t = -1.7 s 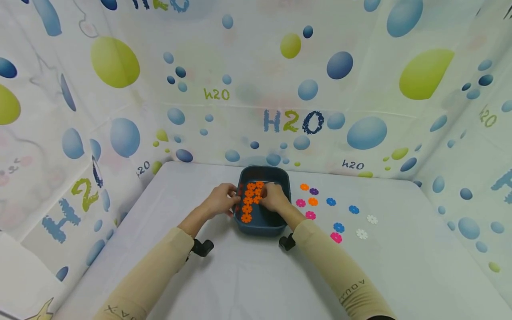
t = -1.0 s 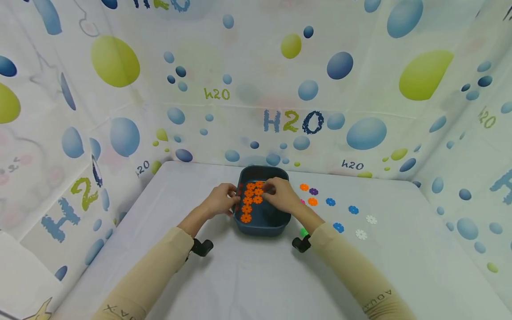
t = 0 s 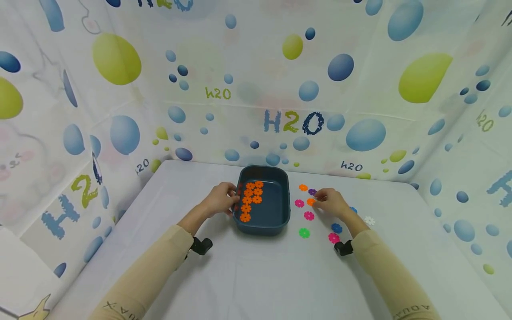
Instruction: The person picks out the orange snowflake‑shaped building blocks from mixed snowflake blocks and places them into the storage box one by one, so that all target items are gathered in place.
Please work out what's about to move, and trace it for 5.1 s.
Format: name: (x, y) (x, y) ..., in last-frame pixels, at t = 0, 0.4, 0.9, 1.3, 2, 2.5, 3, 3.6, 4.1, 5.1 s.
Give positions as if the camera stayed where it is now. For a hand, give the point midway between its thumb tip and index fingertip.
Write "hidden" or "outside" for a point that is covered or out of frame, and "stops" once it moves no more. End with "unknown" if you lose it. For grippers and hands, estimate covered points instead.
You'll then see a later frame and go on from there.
orange snowflake block: (311, 202) (312, 202) (313, 204) (304, 199) (273, 201) (261, 204) (257, 206) stops
right hand: (307, 200) (306, 202) (309, 201) (300, 196) (269, 198) (256, 201) (253, 203) (252, 207) (252, 208) (265, 203)

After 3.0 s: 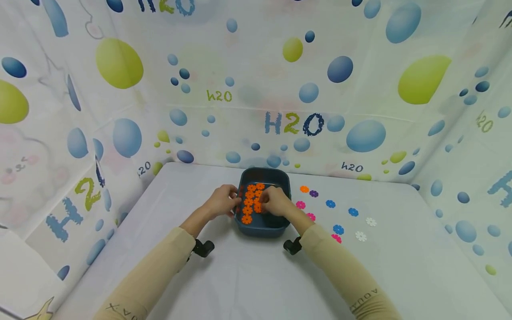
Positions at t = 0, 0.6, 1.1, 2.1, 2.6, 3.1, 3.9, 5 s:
right hand: (254, 205) (253, 209) (254, 209) (267, 204) (297, 198) (305, 191) (300, 186) (301, 182)

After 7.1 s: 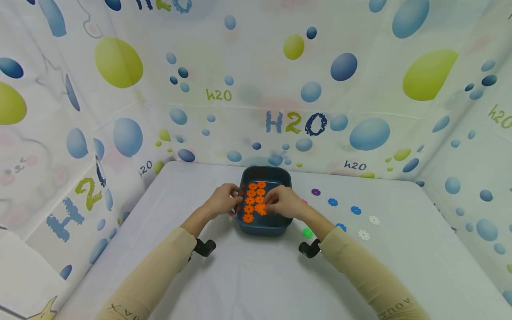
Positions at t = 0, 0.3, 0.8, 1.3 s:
orange snowflake block: (262, 210) (259, 215) (257, 219) (257, 219)
right hand: (258, 207) (255, 212) (252, 217) (251, 219)

